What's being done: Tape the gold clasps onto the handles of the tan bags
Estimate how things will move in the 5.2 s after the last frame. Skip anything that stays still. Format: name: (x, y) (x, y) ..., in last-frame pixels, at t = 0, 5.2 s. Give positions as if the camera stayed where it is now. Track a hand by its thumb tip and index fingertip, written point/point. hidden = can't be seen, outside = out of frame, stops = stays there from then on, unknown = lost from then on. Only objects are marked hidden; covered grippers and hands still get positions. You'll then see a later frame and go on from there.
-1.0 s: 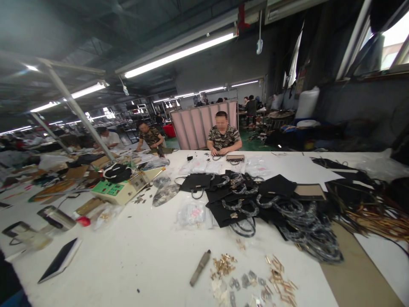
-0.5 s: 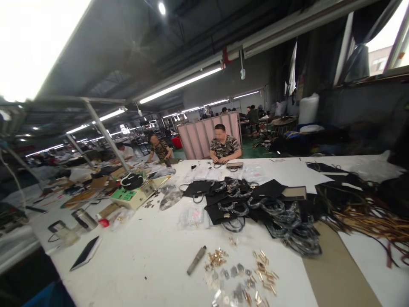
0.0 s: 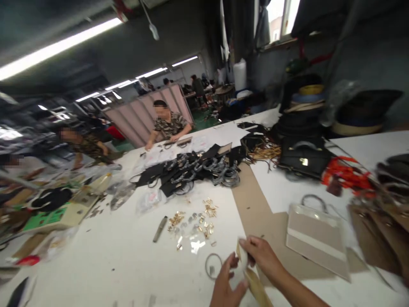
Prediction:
cream bag panel with handle: (316, 239) outside
left hand: (251, 284)/(240, 260) (362, 234)/(345, 231)
right hand: (243, 242)/(249, 258) outside

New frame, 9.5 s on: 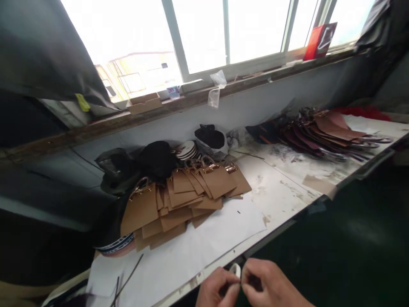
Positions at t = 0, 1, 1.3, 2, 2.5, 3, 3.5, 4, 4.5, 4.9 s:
white tape roll: (235, 273) (264, 195) (254, 184) (214, 168) (207, 170) (207, 169) (211, 171) (237, 176) (246, 166) (246, 169)
tan bag panel with gold clasp: (219, 181) (219, 181) (219, 181) (219, 181) (219, 181) (219, 181) (219, 180) (269, 187) stops
right hand: (247, 288)/(247, 292) (271, 193)/(273, 197) (262, 180)/(265, 183) (214, 163)/(215, 167) (209, 162)/(211, 166) (209, 163)/(210, 165) (210, 165)/(212, 167) (256, 169)/(258, 171) (251, 164)/(250, 167) (250, 166)/(253, 168)

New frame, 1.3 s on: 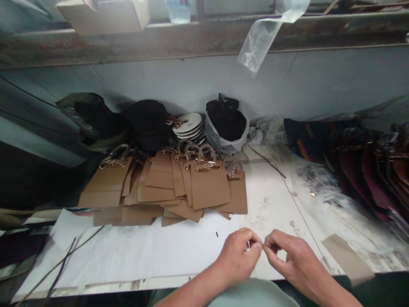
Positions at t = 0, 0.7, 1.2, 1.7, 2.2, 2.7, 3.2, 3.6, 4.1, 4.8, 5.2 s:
white tape roll: (252, 246) (206, 180) (197, 176) (197, 176) (200, 185) (232, 217) (254, 205) (252, 202) (250, 199) (225, 181) (224, 180)
tan bag panel with gold clasp: (210, 185) (210, 185) (210, 185) (210, 185) (211, 188) (271, 225) stops
left hand: (258, 249)/(261, 254) (207, 172)/(207, 176) (188, 170)/(189, 170) (189, 170)/(190, 170) (194, 178)/(196, 181) (236, 216)/(236, 216) (261, 212)/(258, 200) (256, 205)/(254, 195) (247, 191)/(247, 195) (226, 174)/(228, 176) (224, 174)/(226, 176)
right hand: (268, 250)/(270, 258) (213, 168)/(212, 171) (207, 162)/(208, 166) (206, 162)/(207, 164) (207, 166)/(208, 169) (267, 197)/(268, 199) (263, 206)/(259, 209) (260, 200)/(263, 205) (258, 190)/(260, 191) (237, 169)/(238, 174) (233, 172)/(234, 176)

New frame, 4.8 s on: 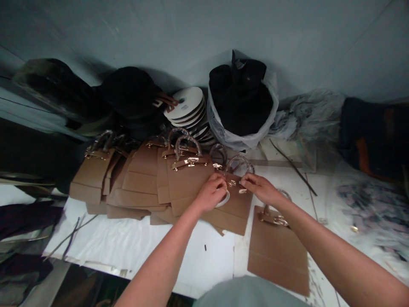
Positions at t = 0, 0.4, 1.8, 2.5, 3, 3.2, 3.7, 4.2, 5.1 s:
white tape roll: (222, 198) (220, 197) (233, 292) (250, 293) (224, 262) (220, 249) (223, 234) (223, 235) (222, 249)
tan bag panel with gold clasp: (233, 210) (233, 210) (284, 265) (277, 256) stops
left hand: (225, 188)/(227, 192) (222, 188)/(223, 191) (236, 304)/(236, 288) outside/(253, 268) (227, 251)/(227, 251) (220, 229)/(220, 231) (225, 219)/(225, 222) (224, 219)/(225, 222) (222, 241)/(223, 241)
right hand: (243, 182)/(244, 187) (237, 183)/(237, 187) (302, 238)/(305, 240) (266, 300)/outside (232, 253)/(233, 259) (228, 225)/(230, 229) (237, 190)/(237, 190) (236, 184)/(236, 185) (236, 190)/(235, 184)

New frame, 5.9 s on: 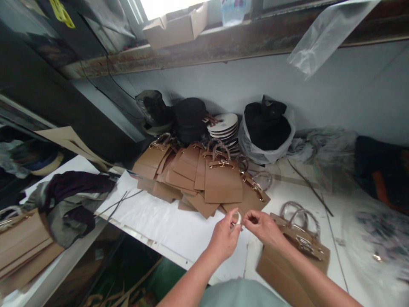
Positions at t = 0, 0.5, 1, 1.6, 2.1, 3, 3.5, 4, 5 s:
white tape roll: (236, 220) (229, 210) (221, 205) (221, 204) (214, 210) (228, 217) (225, 207) (215, 199) (215, 198)
tan bag panel with gold clasp: (223, 183) (223, 183) (223, 183) (223, 183) (223, 184) (251, 212) stops
left hand: (240, 226)/(239, 210) (231, 206)/(233, 209) (219, 193)/(220, 198) (218, 194)/(219, 198) (211, 198)/(212, 204) (230, 219)/(223, 203) (227, 212)/(227, 201) (212, 188)/(213, 192) (211, 186)/(213, 193)
right hand: (245, 221)/(246, 226) (237, 207)/(240, 210) (221, 164)/(222, 168) (221, 162)/(224, 164) (221, 165)/(222, 168) (256, 195)/(256, 193) (231, 208)/(231, 214) (219, 170)/(221, 176) (214, 153)/(216, 157)

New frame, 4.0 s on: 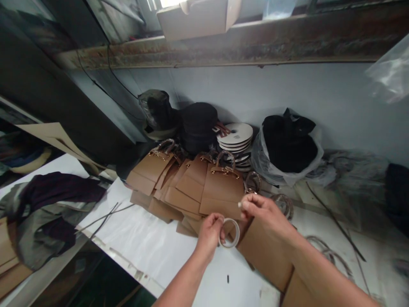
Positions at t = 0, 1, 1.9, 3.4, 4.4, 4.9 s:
white tape roll: (229, 233) (227, 230) (225, 234) (218, 229) (214, 232) (210, 248)
left hand: (225, 217)/(225, 222) (223, 213)/(224, 221) (230, 242)/(225, 219) (214, 215)/(217, 223) (211, 218)/(214, 227) (210, 235)/(209, 239)
right hand: (241, 202)/(241, 208) (226, 170)/(228, 174) (232, 237)/(230, 238) (213, 162)/(214, 165) (211, 163)/(213, 164) (236, 181)/(244, 177)

